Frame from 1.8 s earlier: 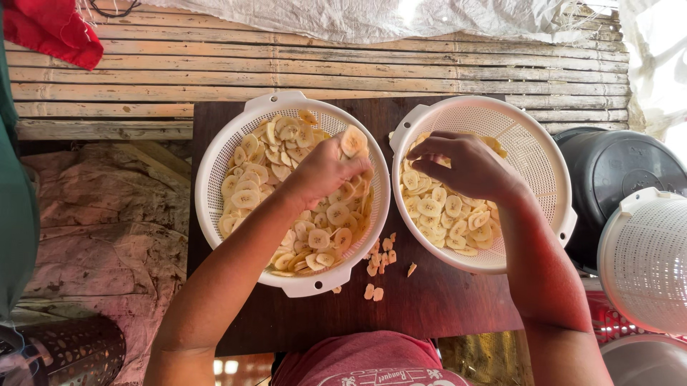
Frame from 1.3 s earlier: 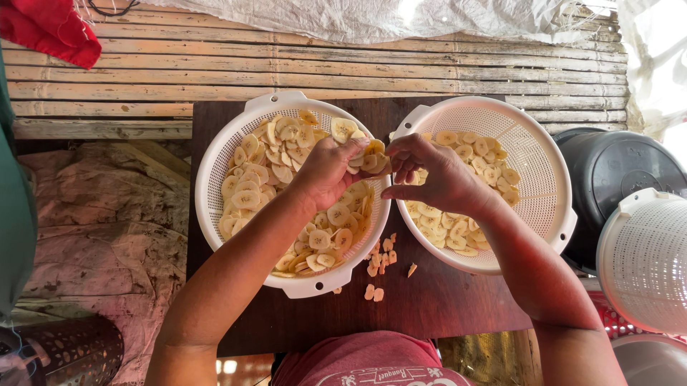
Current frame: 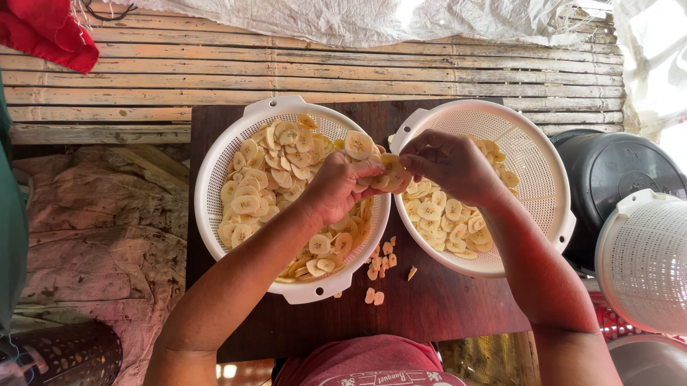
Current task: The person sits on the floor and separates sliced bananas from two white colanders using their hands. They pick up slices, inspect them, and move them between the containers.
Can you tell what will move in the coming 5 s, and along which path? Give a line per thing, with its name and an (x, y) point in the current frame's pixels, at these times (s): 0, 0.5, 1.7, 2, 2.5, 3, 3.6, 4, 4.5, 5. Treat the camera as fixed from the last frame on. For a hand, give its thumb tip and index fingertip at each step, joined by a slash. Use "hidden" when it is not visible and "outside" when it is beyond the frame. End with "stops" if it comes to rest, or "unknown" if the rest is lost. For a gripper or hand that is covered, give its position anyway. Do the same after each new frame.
handful of banana slices: (378, 165) (378, 163) (382, 173) (380, 172) (381, 172) (383, 172) (380, 176) (383, 185) (383, 182) (393, 203)
small banana slice: hidden hidden hidden hidden hidden hidden hidden hidden (413, 236) (400, 248)
banana slice: hidden hidden hidden hidden hidden (406, 158) (422, 159) hidden hidden hidden
left hand: (379, 164)/(386, 158) (381, 160)/(389, 155) (390, 162)/(398, 160) (385, 159)/(392, 159) (382, 157)/(392, 161) (390, 162)/(397, 163) (393, 163)/(397, 167) (396, 170)/(402, 185) (373, 144)/(398, 164) (381, 155)/(413, 177)
right hand: (408, 165)/(405, 155) (411, 165)/(406, 148) (411, 166)/(411, 152) (449, 140)/(446, 135) (409, 181)/(402, 161) (418, 158)/(411, 155) (437, 155)/(437, 150) (410, 180)/(407, 165) (420, 229)/(418, 225) (399, 188)/(392, 165)

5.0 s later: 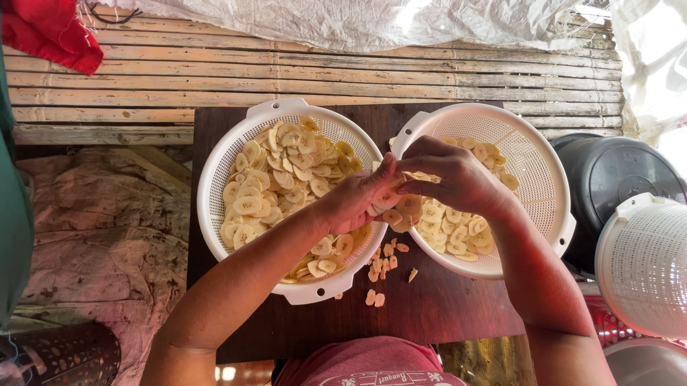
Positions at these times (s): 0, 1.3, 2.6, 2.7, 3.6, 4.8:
handful of banana slices: (395, 205) (392, 193) (387, 185) (386, 186) (379, 185) (383, 178)
left hand: (384, 157)/(415, 180) (379, 148)/(411, 176) (379, 155)/(406, 164) (377, 155)/(406, 163) (368, 144)/(409, 164) (380, 162)/(408, 169)
right hand: (402, 190)/(395, 167) (438, 161)/(440, 154) (447, 151)/(461, 157) (442, 160)/(451, 156) (442, 160)/(446, 148) (445, 153)/(450, 149)

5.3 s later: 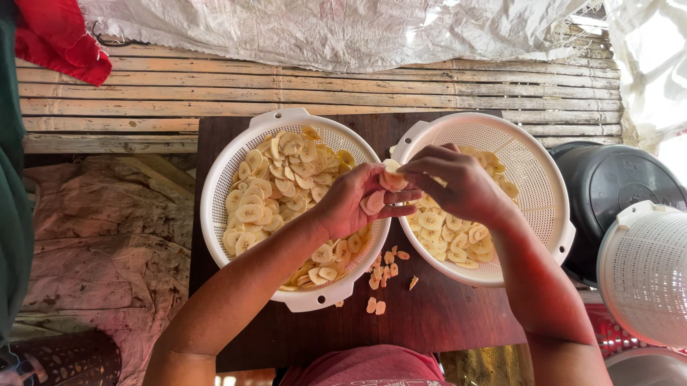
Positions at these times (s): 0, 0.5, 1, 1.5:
left hand: (379, 162)/(411, 173) (384, 172)/(414, 180) (390, 177)/(410, 183) (391, 166)/(409, 176)
right hand: (408, 179)/(401, 170) (442, 160)/(445, 150) (408, 183)/(404, 166) (406, 177)/(403, 167)

